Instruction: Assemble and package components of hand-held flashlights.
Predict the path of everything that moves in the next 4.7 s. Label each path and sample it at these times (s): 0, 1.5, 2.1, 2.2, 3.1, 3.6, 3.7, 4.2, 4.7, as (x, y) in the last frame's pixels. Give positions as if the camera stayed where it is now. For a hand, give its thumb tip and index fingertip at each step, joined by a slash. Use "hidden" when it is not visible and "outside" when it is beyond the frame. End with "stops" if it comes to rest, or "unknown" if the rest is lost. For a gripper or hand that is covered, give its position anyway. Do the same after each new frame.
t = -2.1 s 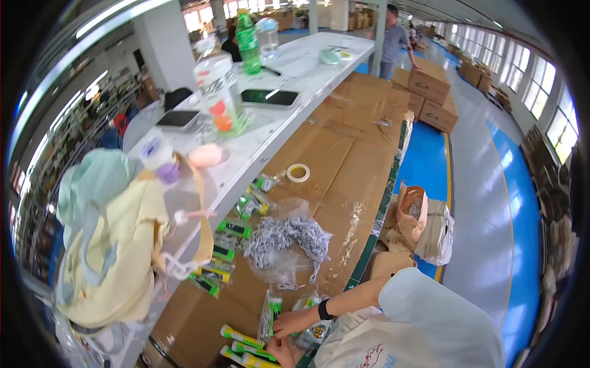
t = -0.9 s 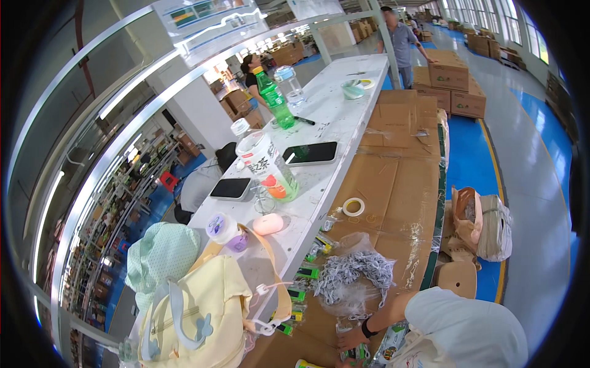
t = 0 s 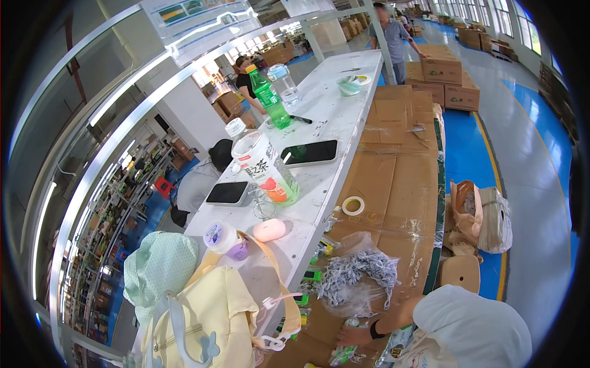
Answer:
bagged green flashlight: (347, 344) (315, 327) stops
stack of clear printed plastic bags: (398, 343) (385, 352) (383, 355) (382, 356) outside outside outside outside outside
left hand: (332, 356)/(318, 350) (401, 359)/(386, 350) (395, 357)/(382, 349) (392, 356)/(381, 349) outside outside outside outside outside
right hand: (357, 345)/(336, 343) (398, 330)/(387, 325) (411, 335)/(391, 341) (410, 335)/(394, 335) (385, 349)/(389, 352) (388, 345)/(390, 347) (388, 351)/(389, 353) outside (392, 362)/(387, 355)

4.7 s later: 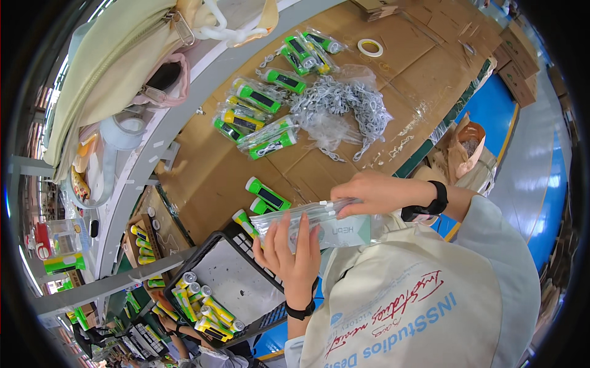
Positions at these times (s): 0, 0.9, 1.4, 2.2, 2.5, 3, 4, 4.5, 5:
stack of clear printed plastic bags: (318, 227) (331, 225) (338, 227) (336, 228) (332, 232) (335, 225) (334, 237) (333, 237) (342, 233)
left hand: (310, 229)/(303, 219) (337, 238)/(326, 224) (338, 236)/(330, 228) (330, 238)/(331, 234) (335, 243)/(336, 239) (341, 242)/(342, 233) (342, 244)/(345, 237) (347, 247)/(346, 235) (341, 238)/(343, 229)
right hand: (344, 219)/(342, 207) (350, 235)/(346, 223) (352, 238)/(352, 221) (354, 229)/(345, 226) (358, 239)/(350, 229) (364, 223)/(356, 217) (368, 228)/(360, 225) (362, 235)/(361, 229) (364, 230)/(363, 223)

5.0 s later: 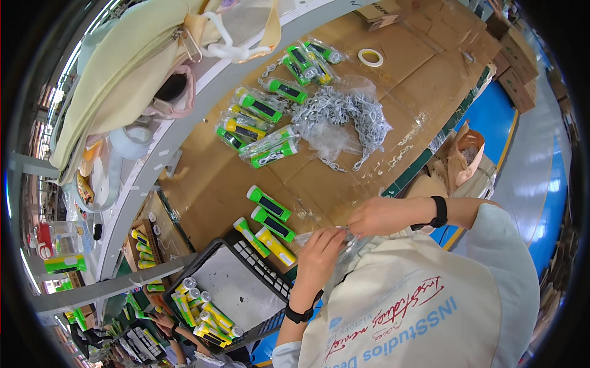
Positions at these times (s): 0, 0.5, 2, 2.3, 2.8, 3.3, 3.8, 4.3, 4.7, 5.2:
stack of clear printed plastic bags: (341, 241) (337, 247) (322, 235) (315, 232) (321, 226) (329, 216) (337, 224) (343, 218) (350, 232) (345, 242)
left hand: (340, 246)/(342, 237) (335, 244)/(334, 239) (288, 261)/(283, 258) (333, 255)/(335, 249) (334, 245)/(334, 244) (339, 239)/(337, 237) (316, 250)/(315, 244) (340, 251)/(338, 241) (349, 253)/(344, 248) (309, 271)/(308, 266)
right hand: (363, 239)/(362, 231) (351, 244)/(349, 236) (377, 222)/(375, 216) (370, 223)/(369, 220) (364, 226)/(363, 221) (362, 224)/(356, 219) (373, 214)/(368, 213) (368, 214)/(362, 212) (372, 231)/(371, 225) (373, 221)/(373, 215)

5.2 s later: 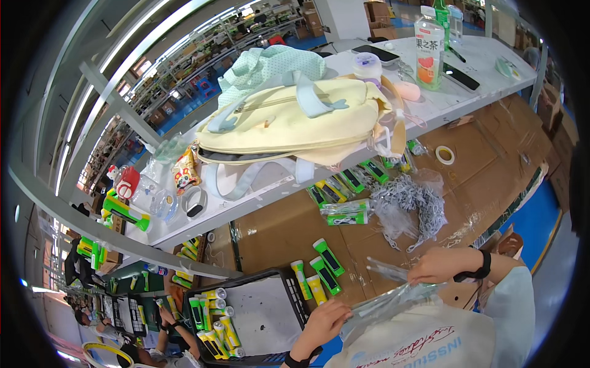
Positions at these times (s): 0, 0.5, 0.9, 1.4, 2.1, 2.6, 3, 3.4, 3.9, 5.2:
stack of clear printed plastic bags: (387, 299) (392, 274) (391, 277) (373, 286) (374, 277) (385, 280) (381, 276) (379, 278) (373, 268) (376, 277)
single clear plastic bag: hidden hidden hidden hidden hidden hidden hidden hidden (371, 287) (375, 301)
left hand: (349, 315)/(349, 312) (372, 287)/(372, 277) (400, 284)/(397, 280) (348, 300)/(332, 282) (369, 285)/(368, 281) (372, 282)/(372, 281) (368, 280)/(366, 280) (354, 284)/(350, 284) (368, 288)/(359, 290) (375, 304)/(369, 303)
right hand: (414, 286)/(415, 283) (418, 266)/(420, 264) (412, 277)/(416, 273) (410, 282)/(408, 278) (396, 283)/(391, 281) (400, 269)/(396, 265) (391, 288)/(383, 272) (384, 275)/(375, 267) (379, 285)/(371, 282) (386, 298)/(382, 291)

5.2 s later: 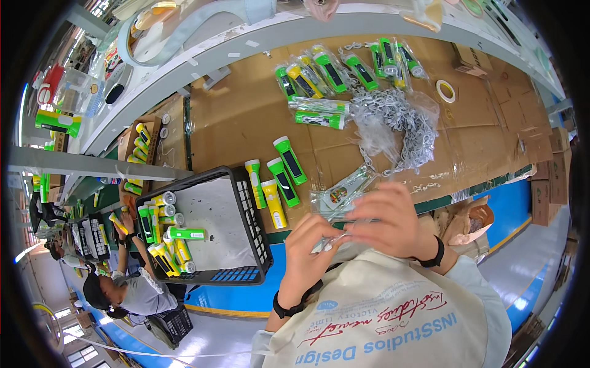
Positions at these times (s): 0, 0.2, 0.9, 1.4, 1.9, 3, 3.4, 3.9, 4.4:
single clear plastic bag: (343, 235) (355, 221) (349, 235) (344, 238) (353, 236) (334, 222) (329, 218) (319, 228) (314, 227)
left hand: (342, 238)/(334, 235) (342, 240)/(337, 233) (344, 246)/(342, 224) (343, 251)/(342, 228) (343, 257)/(342, 233) (311, 219)/(311, 199) (313, 221)/(311, 217) (265, 231)/(263, 234) (302, 248)/(300, 245)
right hand: (358, 235)/(354, 225) (355, 250)/(349, 248) (361, 249)/(355, 244) (353, 254)/(354, 243) (362, 258)/(357, 258) (334, 231)/(343, 221) (339, 235)/(346, 226) (336, 186)/(325, 185) (292, 179)/(282, 162)

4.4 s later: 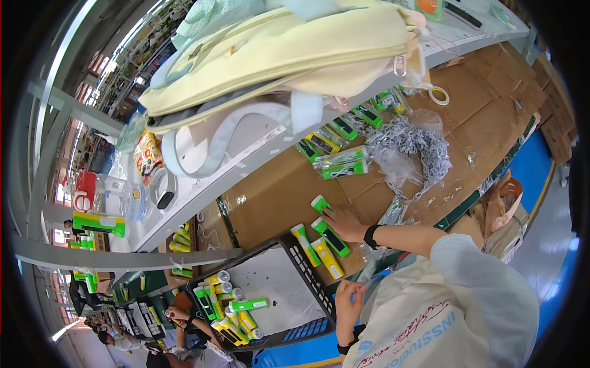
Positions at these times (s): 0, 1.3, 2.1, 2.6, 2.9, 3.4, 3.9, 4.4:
single clear plastic bag: (370, 267) (387, 256) (385, 236) (374, 243) (386, 252) (379, 237) (380, 236) (373, 252)
green flashlight with solar panel: (328, 212) (339, 202) (339, 202) (348, 212) (372, 224) (377, 244) (384, 237) (375, 254)
small coiled white cable: hidden hidden (382, 195) (386, 193) (386, 193) (386, 193) (385, 195) (363, 244)
left hand: (364, 288)/(362, 286) (376, 283)/(375, 281) (381, 263)/(379, 261) (371, 270)/(369, 267) (377, 265)/(376, 262) (376, 256)/(374, 246) (363, 255)/(356, 244) (362, 260)/(359, 262)
right hand: (336, 230)/(322, 218) (408, 149)/(406, 146) (377, 189)/(377, 181) (352, 222)/(356, 214) (380, 240)/(364, 236) (392, 235)/(387, 233) (386, 198)/(379, 196) (368, 246)/(368, 243)

